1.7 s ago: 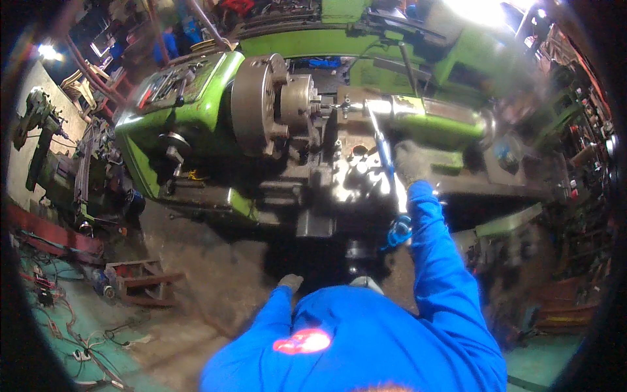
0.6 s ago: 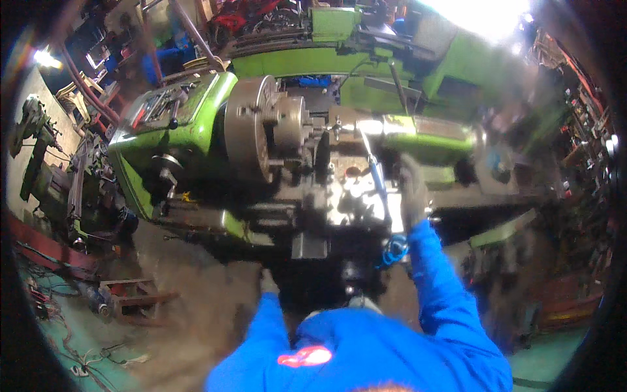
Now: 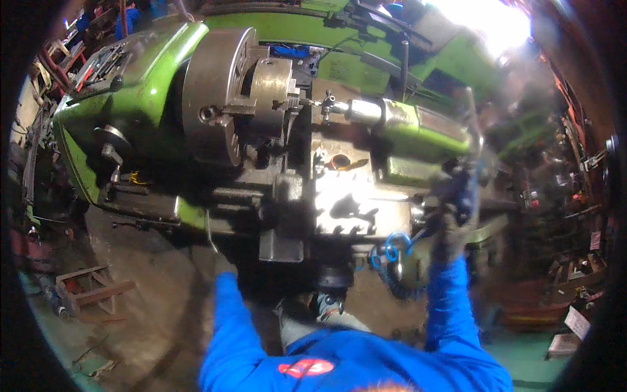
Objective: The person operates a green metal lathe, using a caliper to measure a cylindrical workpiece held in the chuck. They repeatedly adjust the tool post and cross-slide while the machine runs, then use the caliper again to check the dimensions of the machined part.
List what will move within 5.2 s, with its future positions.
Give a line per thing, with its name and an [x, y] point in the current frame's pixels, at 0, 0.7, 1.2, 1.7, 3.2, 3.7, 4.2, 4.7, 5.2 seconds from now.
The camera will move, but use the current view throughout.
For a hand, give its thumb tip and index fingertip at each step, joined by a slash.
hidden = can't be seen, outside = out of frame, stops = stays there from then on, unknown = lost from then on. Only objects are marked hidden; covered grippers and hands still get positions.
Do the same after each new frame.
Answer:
blue air blow gun: [470, 186] [379, 120] [328, 131] [330, 129] [339, 110] [346, 120] [339, 137] [356, 132] [406, 178]
lathe control lever with black knob: [210, 233] [221, 241] [221, 241] [221, 241] [221, 241] [221, 241] [221, 241] [221, 241] [214, 233]
left hand: [230, 256]/[218, 248] [376, 207]/[369, 182] [376, 198]/[369, 189] [375, 201]/[368, 188] [367, 203]/[362, 187] [370, 204]/[364, 185] [370, 203]/[362, 184] [374, 207]/[366, 184] [234, 252]/[223, 254]
right hand: [448, 202]/[463, 174] [369, 126]/[367, 117] [332, 140]/[331, 126] [333, 139]/[331, 127] [328, 125]/[319, 116] [335, 133]/[339, 124] [341, 147]/[340, 130] [351, 140]/[354, 128] [390, 196]/[412, 161]

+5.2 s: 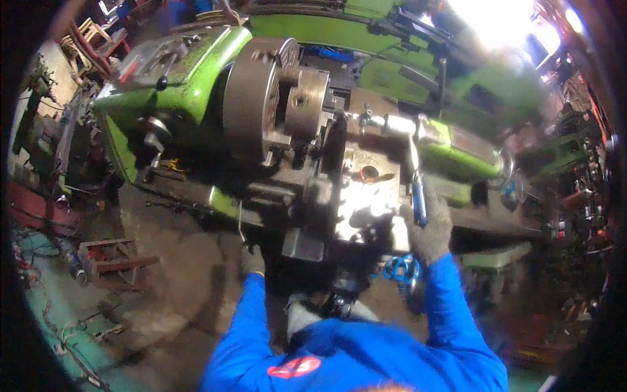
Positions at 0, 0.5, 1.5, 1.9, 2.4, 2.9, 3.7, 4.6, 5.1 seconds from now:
small yellow-handled brush: [382, 177] [382, 177] [375, 118] [361, 108] [363, 108] [360, 121] [355, 103] [361, 100] [364, 98]
left hand: [258, 245]/[247, 246] [241, 240]/[242, 238] [259, 263]/[250, 265] [270, 282]/[263, 285] [269, 284]/[260, 287] [273, 287]/[265, 289] [279, 304]/[274, 299] [281, 316]/[277, 309] [280, 315]/[278, 312]
right hand: [406, 211]/[431, 177] [389, 177]/[392, 165] [391, 117]/[390, 113] [377, 102]/[377, 100] [377, 105]/[378, 102] [367, 139]/[365, 122] [367, 95]/[366, 93] [354, 102]/[352, 97] [379, 94]/[372, 88]

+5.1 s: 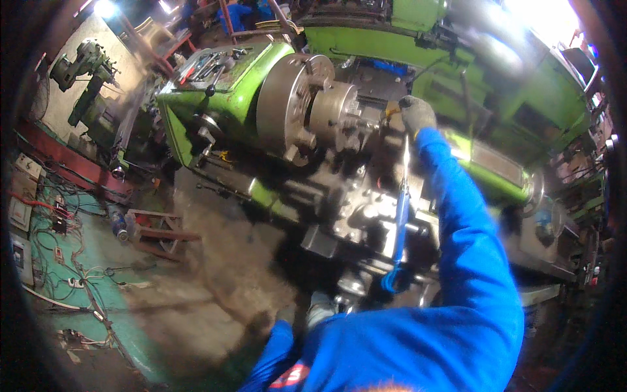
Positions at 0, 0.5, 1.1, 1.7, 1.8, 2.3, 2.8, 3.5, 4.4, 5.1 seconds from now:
small yellow-handled brush: [392, 112] [397, 114] [403, 117] [390, 189] stops
left hand: [293, 307]/[292, 303] [290, 314]/[290, 307] [292, 307]/[292, 302] [289, 293]/[287, 289] [284, 297]/[282, 293] [271, 302]/[268, 301] [296, 268]/[295, 267] [306, 279]/[305, 275] [291, 240]/[284, 232] [276, 209]/[269, 209]
right hand: [405, 108]/[400, 102] [385, 107]/[386, 104] [418, 112]/[420, 109] [409, 183]/[409, 177] [411, 189]/[411, 185] [433, 189]/[436, 178] [427, 206]/[427, 199] [413, 207]/[415, 198] [421, 213]/[423, 204] [388, 233]/[423, 201]

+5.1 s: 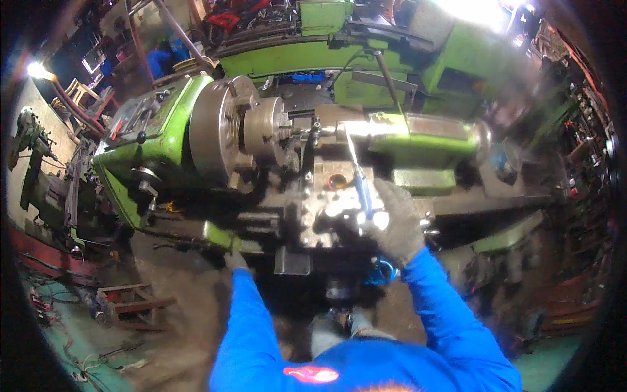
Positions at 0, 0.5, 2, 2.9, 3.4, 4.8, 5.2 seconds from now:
blue air blow gun: [363, 194] [370, 193] [325, 145] [322, 147] [323, 148] [322, 155] [322, 157]
lathe control lever with black knob: [232, 244] [237, 249] [241, 256] stops
left hand: [237, 247]/[230, 249] [250, 269]/[246, 267] [341, 218]/[333, 202] stops
right hand: [356, 223]/[378, 182] [371, 207]/[383, 184] [316, 153]/[328, 144] [314, 156]/[325, 149] [315, 157]/[325, 152] [319, 166]/[323, 151] [322, 167]/[324, 154]

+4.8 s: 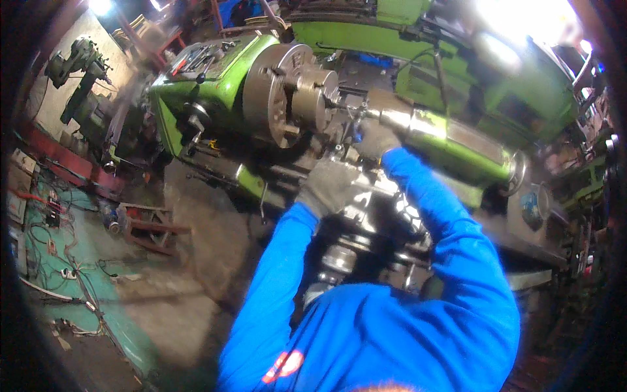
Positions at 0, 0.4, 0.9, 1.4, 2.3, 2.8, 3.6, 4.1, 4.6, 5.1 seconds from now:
blue air blow gun: [357, 132] [355, 133] [354, 134] [354, 136] [354, 135] [354, 134] [353, 134] [421, 145] [374, 172] [374, 172]
small yellow-handled brush: hidden hidden hidden hidden hidden hidden hidden [371, 164] [371, 164] [361, 154]
left hand: [360, 191]/[357, 174] [359, 192]/[356, 174] [356, 192]/[356, 172] [359, 191]/[355, 173] [357, 191]/[354, 175] [357, 191]/[351, 176] [355, 191]/[352, 174] [350, 185]/[347, 170] [283, 204]/[277, 198] [267, 218]/[260, 217]
right hand: [354, 142]/[362, 130] [356, 144]/[362, 133] [355, 141]/[361, 132] [355, 147]/[361, 132] [356, 145]/[360, 132] [355, 144]/[361, 134] [356, 141]/[362, 133] [396, 149]/[414, 128] [392, 164]/[404, 154] [372, 165]/[371, 164]

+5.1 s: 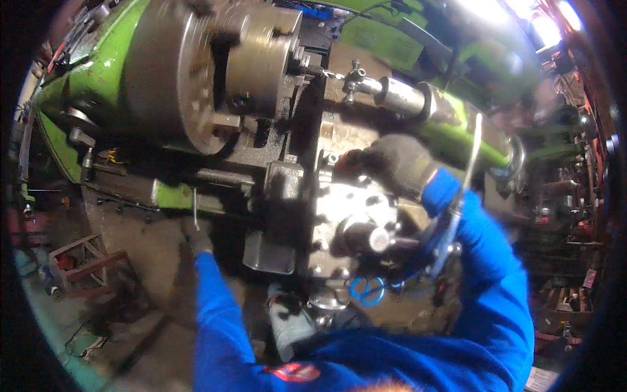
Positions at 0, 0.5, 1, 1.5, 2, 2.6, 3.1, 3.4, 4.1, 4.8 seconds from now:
small yellow-handled brush: [361, 157] [368, 75] [347, 65] [347, 82] [345, 57] [346, 56] [347, 55] [363, 76] [405, 141] [379, 160]
left hand: [207, 229]/[198, 229] [197, 203]/[193, 197] [219, 259]/[206, 262] [246, 301]/[238, 296] [241, 309]/[240, 301] [243, 328]/[242, 321] [241, 341]/[242, 332] [236, 335]/[237, 326] [241, 334]/[241, 328] [233, 322]/[231, 316]
right hand: [369, 168]/[364, 164] [395, 76]/[391, 75] [372, 66]/[372, 61] [360, 109]/[359, 80] [365, 53]/[360, 49] [342, 43]/[341, 47] [355, 44]/[354, 44] [356, 48]/[356, 48] [401, 138]/[396, 126] [370, 166]/[363, 153]

